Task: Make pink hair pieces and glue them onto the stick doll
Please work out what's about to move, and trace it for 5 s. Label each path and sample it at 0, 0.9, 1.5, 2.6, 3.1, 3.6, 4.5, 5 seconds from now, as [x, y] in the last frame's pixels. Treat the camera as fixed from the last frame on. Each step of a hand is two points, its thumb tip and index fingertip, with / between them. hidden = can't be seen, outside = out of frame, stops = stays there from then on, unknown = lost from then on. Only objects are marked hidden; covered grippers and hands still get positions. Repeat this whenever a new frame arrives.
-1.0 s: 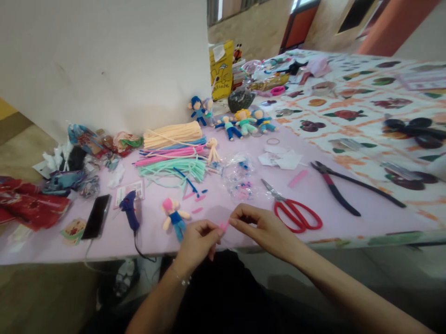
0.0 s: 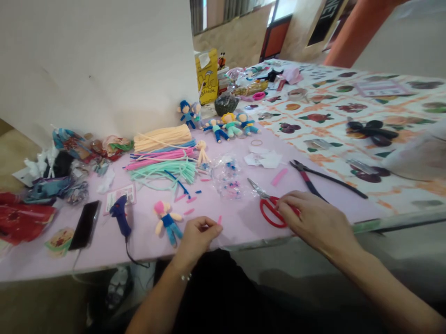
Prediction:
red-handled scissors: [270, 204] [278, 209] [288, 213] [265, 211] [264, 208] [264, 208] [265, 208] [270, 204]
short pink pipe cleaner piece: [220, 221] [219, 220] [235, 186] [241, 191] hidden hidden hidden [241, 194]
left hand: [227, 222]/[216, 231] [228, 222]/[217, 227] [246, 188]/[235, 193] [252, 195]/[242, 200] [255, 194]/[243, 200] [254, 194]/[241, 198] [253, 198]/[242, 201] [248, 198]/[238, 199]
right hand: [273, 202]/[275, 212] [274, 209]/[294, 218] [265, 217]/[260, 201] [261, 211]/[252, 200] [262, 207]/[254, 199] [262, 208]/[252, 200] [261, 209]/[252, 199] [259, 206]/[256, 197]

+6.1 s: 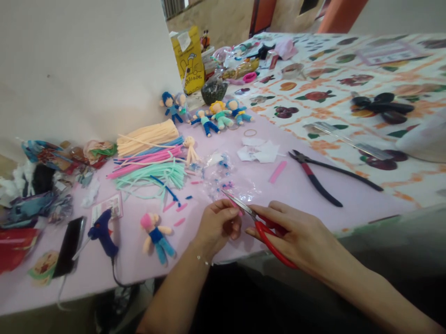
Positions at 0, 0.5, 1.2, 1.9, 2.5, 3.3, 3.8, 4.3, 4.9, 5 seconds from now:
red-handled scissors: [259, 224] [257, 223] [260, 222] [257, 222] [263, 219] [267, 213] [256, 218] [254, 219] [261, 211] [262, 209]
short pink pipe cleaner piece: hidden hidden [229, 198] [229, 198] [229, 199] [219, 194] [226, 198] [221, 196] [216, 195] [218, 197]
left hand: [243, 206]/[234, 212] [242, 205]/[229, 208] [239, 202]/[229, 207] [241, 203]/[232, 209] [238, 202]/[230, 208] [227, 198]/[218, 203] [234, 200]/[226, 206] [240, 203]/[230, 206] [223, 196]/[217, 202] [223, 199]/[218, 204]
right hand: [250, 222]/[241, 211] [251, 219]/[241, 206] [248, 222]/[245, 200] [254, 220]/[242, 205] [251, 220]/[247, 201] [265, 212]/[265, 203] [255, 218]/[245, 198] [254, 217]/[243, 199] [258, 213]/[253, 194] [259, 212]/[254, 194]

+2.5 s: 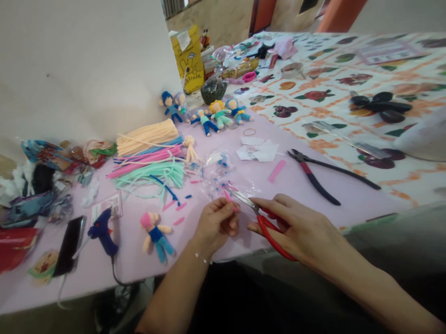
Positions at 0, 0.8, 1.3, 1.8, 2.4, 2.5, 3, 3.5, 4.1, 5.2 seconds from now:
red-handled scissors: [262, 218] [267, 214] [256, 219] [254, 219] [261, 212] [262, 210] [262, 211] [281, 208] [307, 208] [274, 221]
short pink pipe cleaner piece: [228, 198] [218, 193] [225, 196] [221, 195] [216, 193] [217, 196] [242, 203] [220, 180] hidden hidden
left hand: [237, 200]/[229, 207] [226, 197]/[218, 202] [234, 199]/[225, 205] [239, 202]/[229, 204] [222, 194]/[216, 201] [222, 198]/[218, 203] [243, 209]/[248, 201] [222, 180]/[218, 183] [212, 171]/[202, 177] [203, 175]/[195, 186]
right hand: [250, 218]/[247, 200] [264, 211]/[264, 201] [254, 216]/[244, 197] [253, 215]/[242, 198] [257, 211]/[252, 193] [258, 210]/[253, 193] [262, 204]/[253, 192] [275, 204]/[269, 191] [291, 198]/[296, 197] [240, 166]/[227, 157]

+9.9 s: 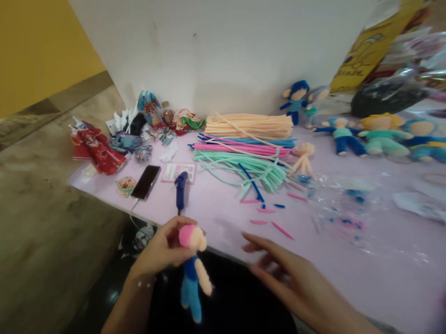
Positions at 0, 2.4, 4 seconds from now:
pink-haired doll in blue clothes: [191, 264] [218, 244] [217, 241]
left hand: [198, 252]/[196, 227] [214, 251]/[215, 236] [214, 247]/[213, 234]

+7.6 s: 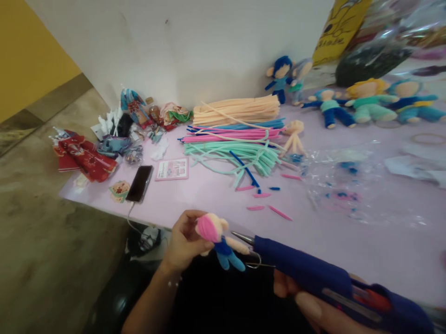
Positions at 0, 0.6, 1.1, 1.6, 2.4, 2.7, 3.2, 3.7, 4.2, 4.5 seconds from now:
pink-haired doll in blue clothes: [220, 241] [193, 232] [152, 224] [165, 239] [196, 250] [210, 257] [230, 267] [235, 261] [231, 261] [234, 264]
blue hot glue gun: [255, 260] [192, 214] [178, 175] [174, 182] [180, 186] stops
short pink pipe cleaner piece: [280, 213] [280, 213] [280, 213] [280, 213] [280, 213] [280, 213] [284, 216] [277, 226] [252, 266] [253, 267]
left hand: [213, 243]/[204, 218] [187, 215]/[186, 205] [139, 212]/[141, 202] [155, 227]/[157, 212] [187, 234]/[187, 220] [199, 241]/[198, 222] [221, 253]/[219, 229] [234, 274]/[222, 242] [228, 270]/[225, 250] [228, 273]/[231, 253]

